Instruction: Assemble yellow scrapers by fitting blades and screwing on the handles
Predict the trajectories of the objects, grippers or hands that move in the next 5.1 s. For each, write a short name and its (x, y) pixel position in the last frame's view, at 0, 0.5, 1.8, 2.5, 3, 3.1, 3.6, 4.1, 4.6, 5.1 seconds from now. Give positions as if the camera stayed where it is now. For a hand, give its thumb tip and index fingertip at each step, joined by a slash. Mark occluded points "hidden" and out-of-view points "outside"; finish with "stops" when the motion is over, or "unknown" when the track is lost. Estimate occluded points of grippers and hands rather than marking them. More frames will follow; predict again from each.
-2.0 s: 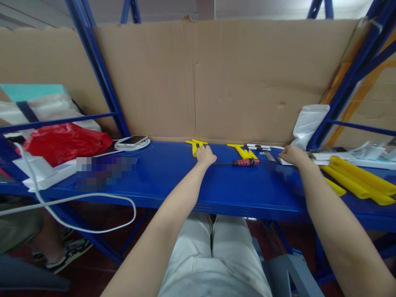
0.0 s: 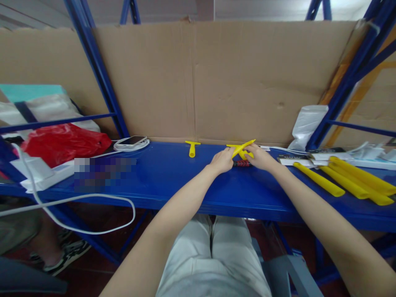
metal scraper blade: (269, 157) (269, 157) (269, 157) (269, 156) (269, 154) (268, 150) (241, 143) (239, 145) stops
right hand: (246, 154)/(239, 151) (243, 157)/(236, 153) (268, 154)/(277, 151) (267, 157)/(275, 154) (265, 152)/(273, 153) (265, 152)/(271, 153) (244, 149)/(248, 151) (246, 149)/(245, 152) (242, 151)/(244, 153) (241, 150)/(242, 151)

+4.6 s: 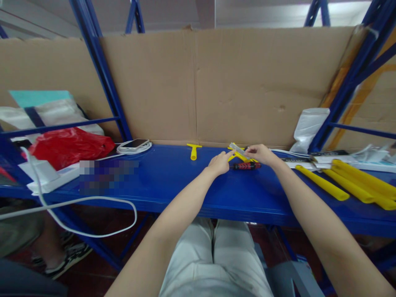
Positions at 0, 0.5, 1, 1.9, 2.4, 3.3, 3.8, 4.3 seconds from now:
left hand: (226, 162)/(234, 150) (226, 161)/(234, 150) (226, 162)/(234, 151) (225, 161)/(234, 150) (226, 162)/(235, 150) (227, 159)/(239, 148) (231, 162)/(244, 151) (231, 160)/(243, 153)
right hand: (243, 154)/(245, 156) (243, 153)/(244, 154) (240, 155)/(241, 155) (240, 154)/(238, 151) (245, 150)/(245, 153) (238, 153)/(245, 155) (241, 145)/(243, 150) (241, 147)/(245, 150)

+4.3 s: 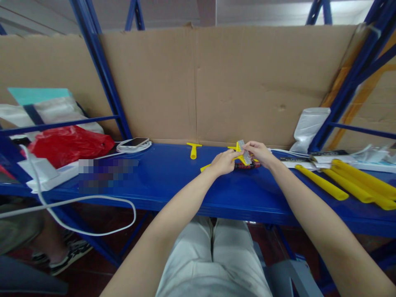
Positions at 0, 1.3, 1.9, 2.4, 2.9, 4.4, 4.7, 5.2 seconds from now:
yellow plastic clamp plate: hidden hidden (252, 157) (253, 156) (252, 155) (245, 152) stops
right hand: (241, 146)/(245, 150) (242, 147)/(244, 149) (254, 158)/(252, 161) (254, 160)/(258, 160) (259, 158)/(258, 157) (239, 145)/(244, 148) (237, 145)/(243, 149) (239, 148)/(245, 149)

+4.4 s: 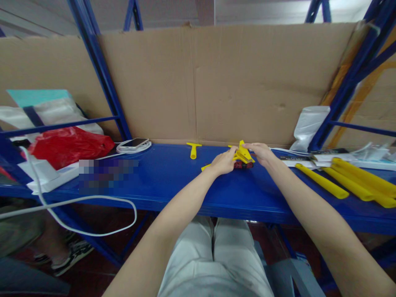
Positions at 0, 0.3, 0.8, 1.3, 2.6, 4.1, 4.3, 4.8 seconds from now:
right hand: (239, 144)/(244, 147) (237, 144)/(244, 148) (239, 147)/(245, 149) (265, 147)/(261, 145) (256, 157)/(258, 158) (241, 149)/(242, 149) (241, 149)/(242, 150) (241, 148)/(244, 144)

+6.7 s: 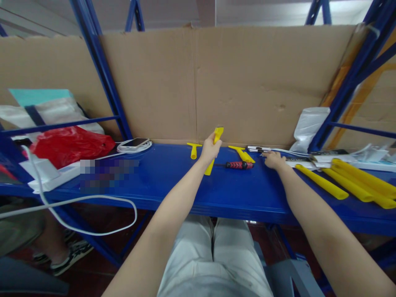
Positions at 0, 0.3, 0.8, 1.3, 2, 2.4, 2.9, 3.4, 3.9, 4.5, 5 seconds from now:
yellow T-shaped scraper: (215, 146) (215, 148) (218, 159) (221, 160) (221, 160) (221, 160) (218, 160) stops
metal scraper blade: (220, 126) (218, 127) (226, 140) (230, 139) (231, 139) (232, 138) (224, 139) (219, 139) (218, 139) hidden hidden
yellow plastic clamp plate: (219, 132) (218, 132) (225, 144) (229, 144) (230, 144) (231, 143) (223, 144) (218, 143) stops
red and black screwdriver: (235, 165) (235, 165) (235, 165) (235, 165) (235, 165) (235, 165) (235, 166) (237, 165) (237, 158) (253, 138) (252, 138)
left hand: (220, 143)/(221, 136) (221, 143)/(221, 141) (226, 152)/(226, 152) (230, 153)/(230, 153) (231, 154)/(230, 153) (232, 154)/(231, 152) (226, 151)/(225, 150) (222, 150)/(221, 149) stops
right hand: (266, 160)/(259, 154) (263, 158)/(259, 155) (261, 157)/(258, 157) (237, 148)/(237, 150) (236, 147)/(239, 140) (236, 147)/(238, 140) (237, 164)/(242, 165) (240, 168)/(243, 168) (241, 159)/(242, 161) (268, 125)/(267, 127) (267, 125)/(266, 128)

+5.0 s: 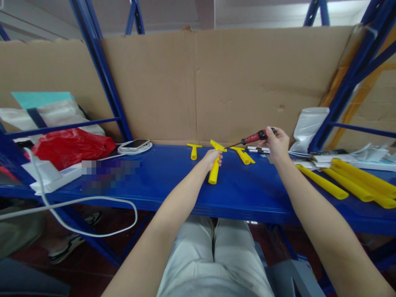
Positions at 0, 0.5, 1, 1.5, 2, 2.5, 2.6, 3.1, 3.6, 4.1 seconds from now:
right hand: (266, 125)/(265, 128) (267, 125)/(269, 130) (268, 125)/(270, 130) (268, 125)/(270, 129) (263, 133)/(264, 129) (266, 135)/(264, 128) (266, 135)/(264, 128) (264, 127)/(266, 131) (264, 130)/(266, 132) (262, 133)/(264, 129)

